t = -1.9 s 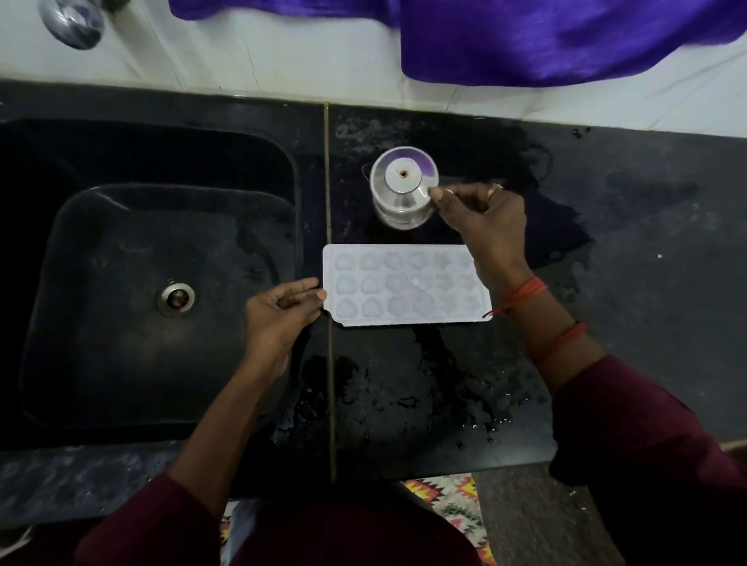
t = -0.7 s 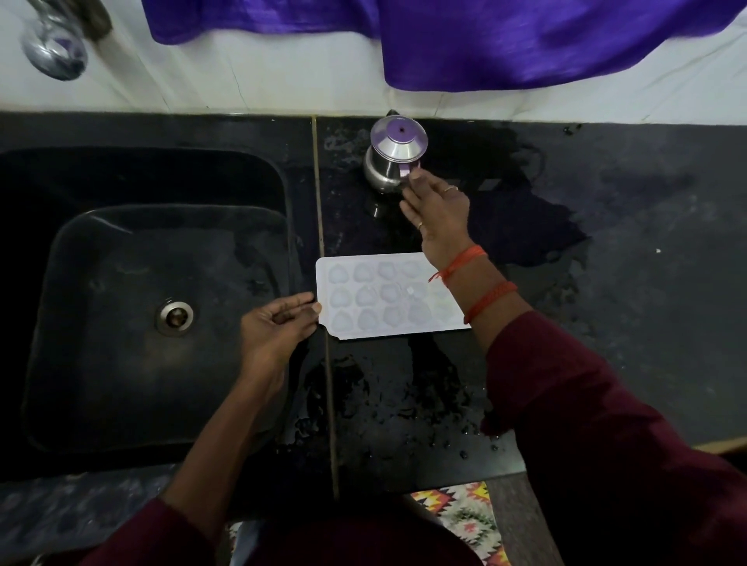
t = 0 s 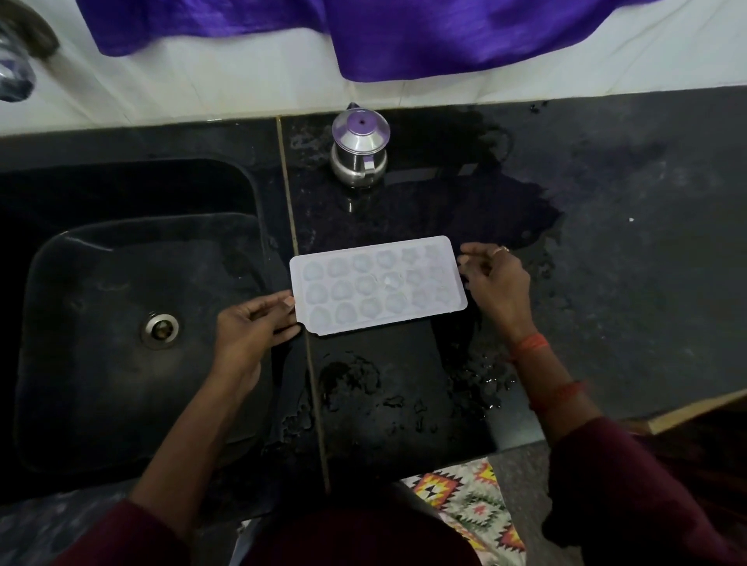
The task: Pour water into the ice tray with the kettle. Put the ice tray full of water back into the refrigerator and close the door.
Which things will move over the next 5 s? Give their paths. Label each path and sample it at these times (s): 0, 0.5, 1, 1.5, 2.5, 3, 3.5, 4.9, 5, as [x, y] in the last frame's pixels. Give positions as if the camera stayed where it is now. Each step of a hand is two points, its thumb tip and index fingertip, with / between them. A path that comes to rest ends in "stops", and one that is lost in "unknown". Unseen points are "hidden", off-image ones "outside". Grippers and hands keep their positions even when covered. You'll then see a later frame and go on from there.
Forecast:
white plastic ice tray: [378, 285] [377, 284] [369, 286] [326, 302] [157, 478] outside outside outside outside
left hand: [291, 301]/[293, 296] [294, 295]/[294, 287] [282, 302]/[281, 294] [228, 333]/[227, 325] outside outside outside outside outside
right hand: [467, 260]/[461, 251] [460, 273]/[455, 269] [452, 270]/[447, 265] [409, 272]/[405, 268] [237, 391]/[237, 382] [109, 512]/[105, 517] outside outside outside

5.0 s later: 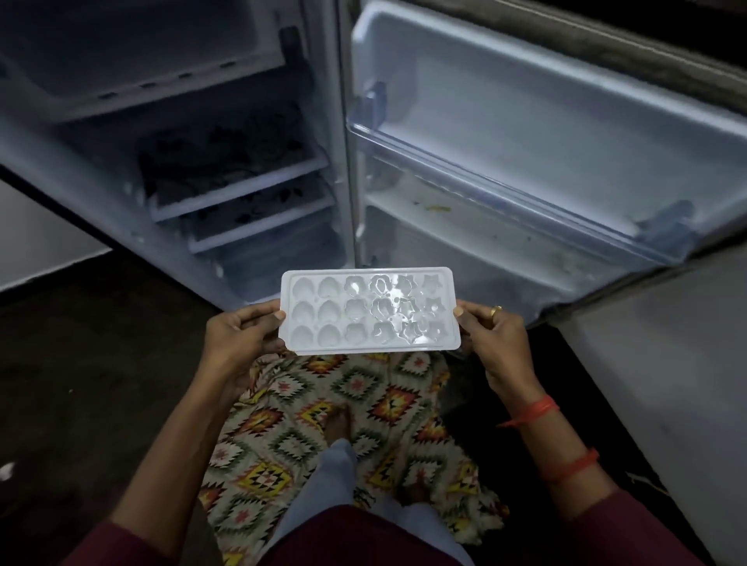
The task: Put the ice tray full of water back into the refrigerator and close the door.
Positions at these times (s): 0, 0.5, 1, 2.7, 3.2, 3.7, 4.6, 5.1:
white plastic ice tray: [370, 310] [277, 236] [228, 174] [177, 63] [170, 50] [163, 37] [163, 30] [163, 30]
left hand: [283, 314]/[282, 306] [180, 248]/[177, 244] [118, 179]/[117, 180] unknown
right hand: [453, 307]/[450, 304] [350, 214]/[348, 212] [291, 147]/[290, 141] [226, 53]/[224, 21] unknown

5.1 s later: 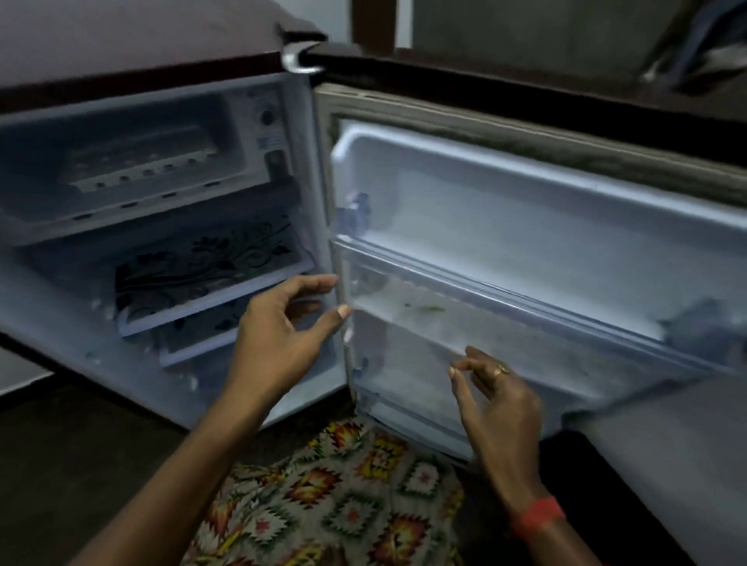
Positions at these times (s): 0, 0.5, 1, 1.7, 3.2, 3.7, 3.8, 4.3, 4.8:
maroon refrigerator door: [514, 292] [514, 292] [596, 289] [652, 380] outside outside [9, 278] [34, 253] [44, 255]
left hand: [347, 307]/[340, 279] outside outside outside outside outside outside outside outside
right hand: [452, 371]/[453, 367] [714, 423]/[718, 417] outside outside outside outside outside outside outside

